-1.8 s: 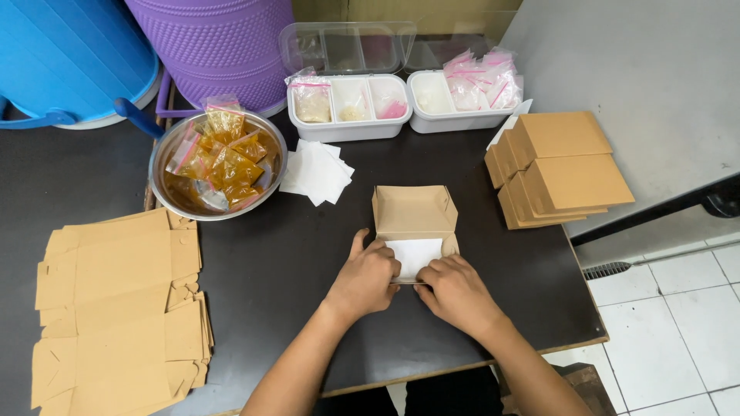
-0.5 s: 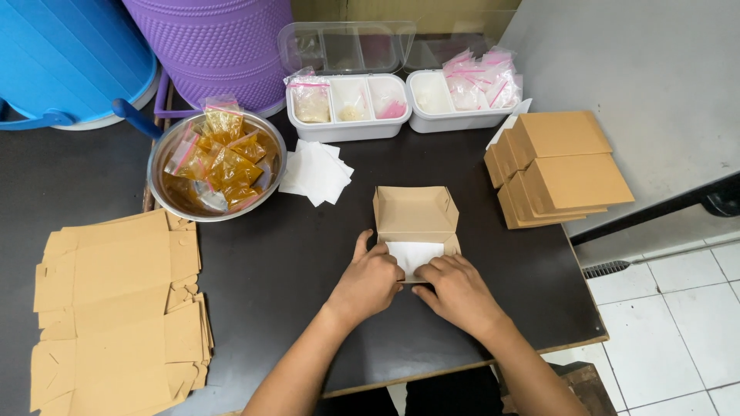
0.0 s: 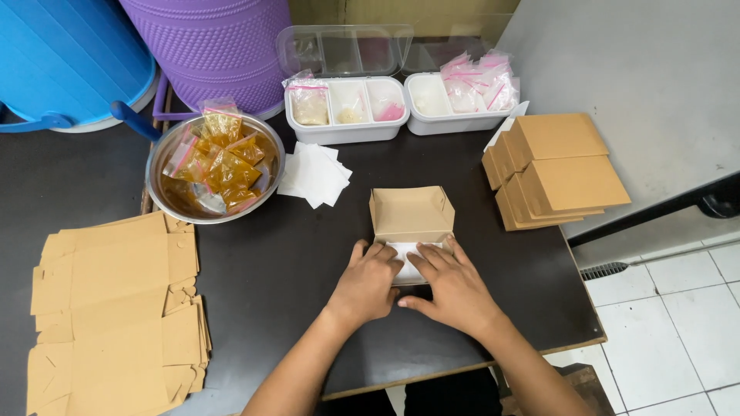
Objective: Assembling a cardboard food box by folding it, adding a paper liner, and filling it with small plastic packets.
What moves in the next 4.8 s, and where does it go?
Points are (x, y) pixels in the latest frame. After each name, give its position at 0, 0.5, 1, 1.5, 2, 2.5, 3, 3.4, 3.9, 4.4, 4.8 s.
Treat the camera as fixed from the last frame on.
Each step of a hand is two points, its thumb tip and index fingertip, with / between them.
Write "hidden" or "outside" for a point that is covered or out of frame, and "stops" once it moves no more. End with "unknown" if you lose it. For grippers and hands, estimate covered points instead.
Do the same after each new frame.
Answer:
orange sauce packet: hidden hidden hidden hidden hidden hidden hidden hidden (378, 229) (423, 229) (426, 242)
left hand: (395, 293)/(400, 267) (397, 291)/(400, 264) (396, 293)/(398, 265) (403, 295)/(397, 255) (402, 271)/(399, 263) (255, 207)/(255, 205) (231, 153)/(228, 148) (227, 144)/(225, 139) (372, 204)/(373, 203) (425, 215)/(420, 212) (421, 232)/(417, 229)
right hand: (399, 304)/(409, 257) (402, 304)/(414, 257) (407, 299)/(413, 255) (405, 300)/(417, 253) (399, 311)/(396, 255) (274, 200)/(279, 206) (250, 144)/(248, 138) (242, 135)/(240, 134) (376, 210)/(376, 204) (418, 211)/(420, 208) (417, 231)/(419, 226)

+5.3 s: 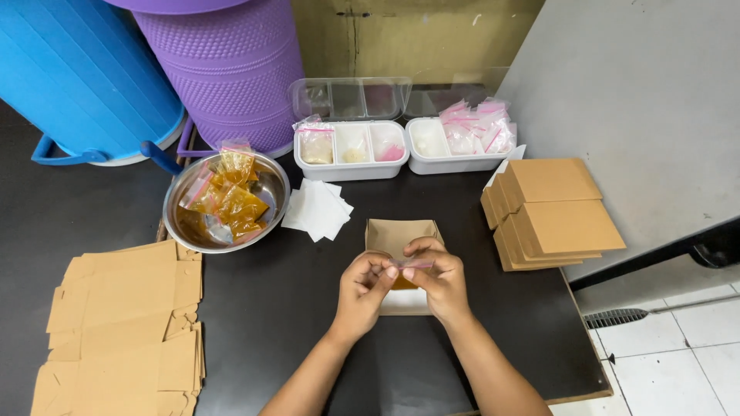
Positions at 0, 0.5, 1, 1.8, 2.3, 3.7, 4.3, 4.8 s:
orange sauce packet: (404, 276) (403, 273) (401, 276) (406, 281) (395, 276) (389, 290) stops
left hand: (395, 268)/(395, 269) (390, 264)/(391, 268) (402, 273)/(398, 268) (392, 272)/(410, 271) (388, 266)/(396, 262) (374, 274)/(377, 269) (341, 200)/(344, 194) (314, 140)/(306, 128)
right hand: (400, 272)/(406, 268) (411, 265)/(419, 262) (404, 269)/(408, 267) (414, 270)/(422, 268) (406, 266)/(404, 261) (397, 268)/(388, 266) (360, 209)/(356, 209) (327, 140)/(335, 127)

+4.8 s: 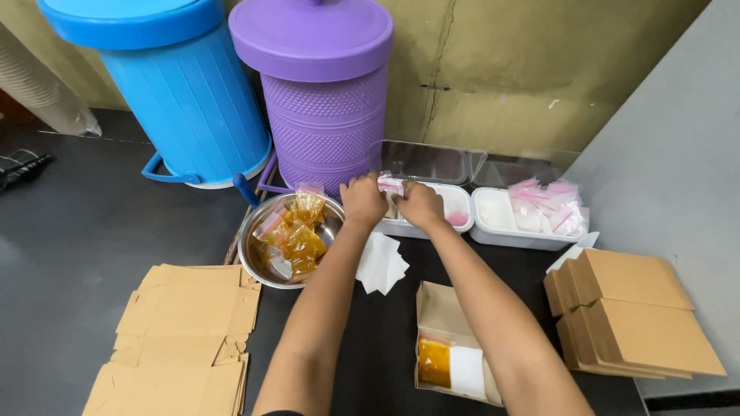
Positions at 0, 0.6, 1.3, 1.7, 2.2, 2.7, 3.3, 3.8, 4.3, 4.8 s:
cream-filled zip packet: (391, 192) (407, 218) (483, 345) (481, 351) (482, 351) (483, 357) (487, 350) (485, 350) (476, 352) (473, 355)
left hand: (383, 195)/(377, 182) (399, 213)/(399, 205) (479, 330)/(479, 326) (474, 342)/(474, 340) (474, 343)/(475, 339) (478, 344)/(482, 342) (483, 349)/(485, 345) (479, 342)/(484, 345) (466, 334)/(466, 344) (458, 333)/(464, 342)
right hand: (394, 196)/(403, 185) (417, 214)/(418, 208) (478, 335)/(480, 327) (474, 345)/(479, 342) (475, 346)/(481, 343) (472, 348)/(481, 348) (476, 349)/(481, 346) (472, 347)/(479, 344) (489, 344)/(499, 340) (495, 352)/(491, 339)

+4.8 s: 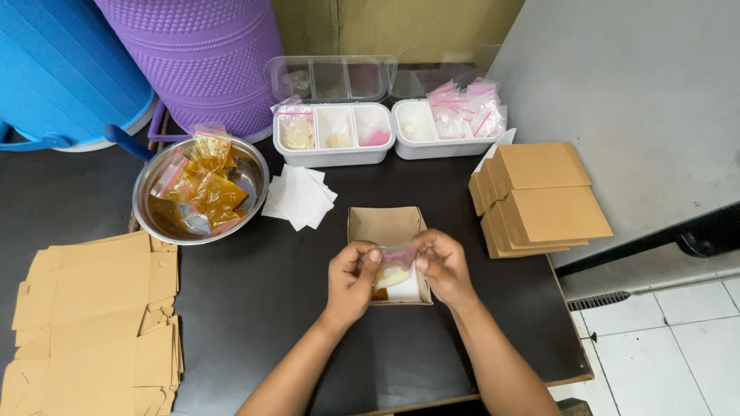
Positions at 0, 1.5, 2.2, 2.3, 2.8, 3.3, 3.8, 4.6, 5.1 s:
cream-filled zip packet: (393, 267) (390, 262) (392, 268) (392, 264) (396, 250) (395, 263) (398, 261) (396, 270) (400, 285)
left hand: (376, 249)/(383, 256) (398, 253)/(399, 244) (391, 253)/(400, 251) (390, 251)/(403, 249) (386, 250)/(401, 241) (384, 249)/(401, 242) (395, 255)/(398, 248) (385, 258)/(388, 255) (390, 279)/(391, 275)
right hand: (413, 260)/(411, 249) (398, 253)/(403, 252) (408, 251)/(414, 250) (411, 250)/(414, 249) (393, 253)/(403, 251) (408, 249)/(405, 250) (395, 261)/(403, 253) (409, 264)/(406, 252) (411, 285)/(404, 278)

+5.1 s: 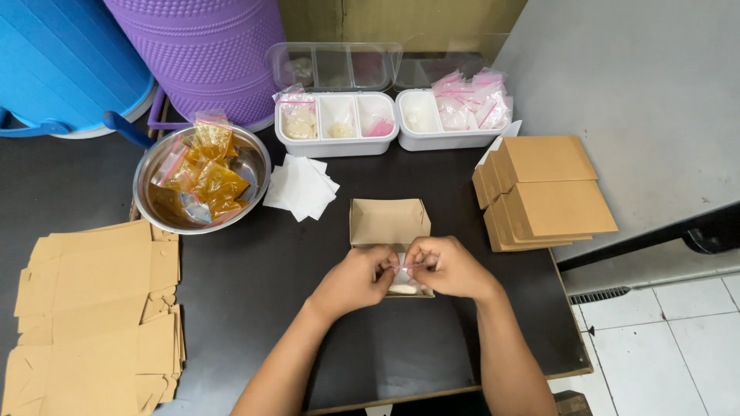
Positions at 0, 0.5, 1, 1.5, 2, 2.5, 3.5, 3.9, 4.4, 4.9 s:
white powder zip packet: hidden hidden hidden hidden hidden hidden (478, 121) (462, 123) (392, 242) (391, 257)
left hand: (393, 273)/(395, 268) (387, 262)/(391, 256) (385, 258)/(390, 252) (377, 240)/(382, 234) (419, 239)/(417, 246) (451, 126)/(452, 107) (461, 140)/(459, 112) (458, 123)/(455, 123) (383, 230)/(385, 227) (381, 248)/(380, 248)
right hand: (414, 278)/(407, 271) (409, 262)/(408, 259) (407, 259)/(405, 257) (427, 259)/(418, 254) (471, 238)/(479, 251) (501, 111)/(499, 116) (491, 114)/(490, 113) (475, 116)/(476, 106) (386, 230)/(391, 226) (388, 248)/(391, 247)

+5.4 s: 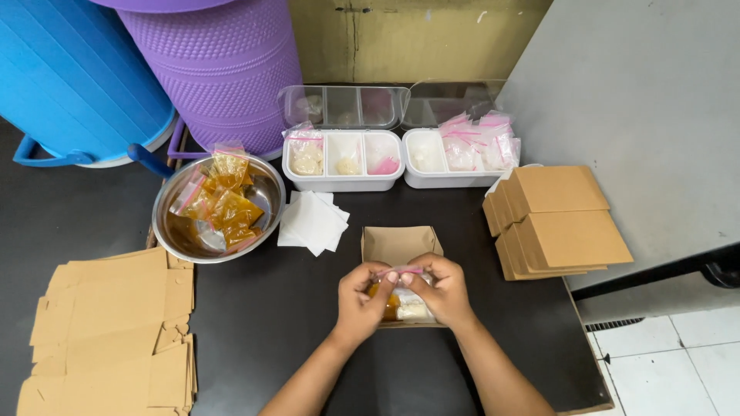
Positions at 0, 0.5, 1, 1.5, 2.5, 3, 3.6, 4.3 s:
white powder zip packet: (405, 284) (407, 282) (407, 279) (406, 278) (410, 263) (411, 260) (416, 255) (401, 286)
left hand: (393, 274)/(394, 278) (388, 270)/(389, 269) (319, 236)/(335, 255) (378, 264)/(365, 232) (396, 275)/(394, 249) (388, 271)/(394, 253) (295, 230)/(317, 244) (405, 277)/(402, 266)
right hand: (402, 275)/(403, 275) (402, 275)/(405, 260) (408, 265)/(409, 263) (405, 267)/(405, 266) (433, 245)/(417, 243) (436, 245)/(424, 243) (438, 242)/(425, 233) (398, 275)/(395, 265)

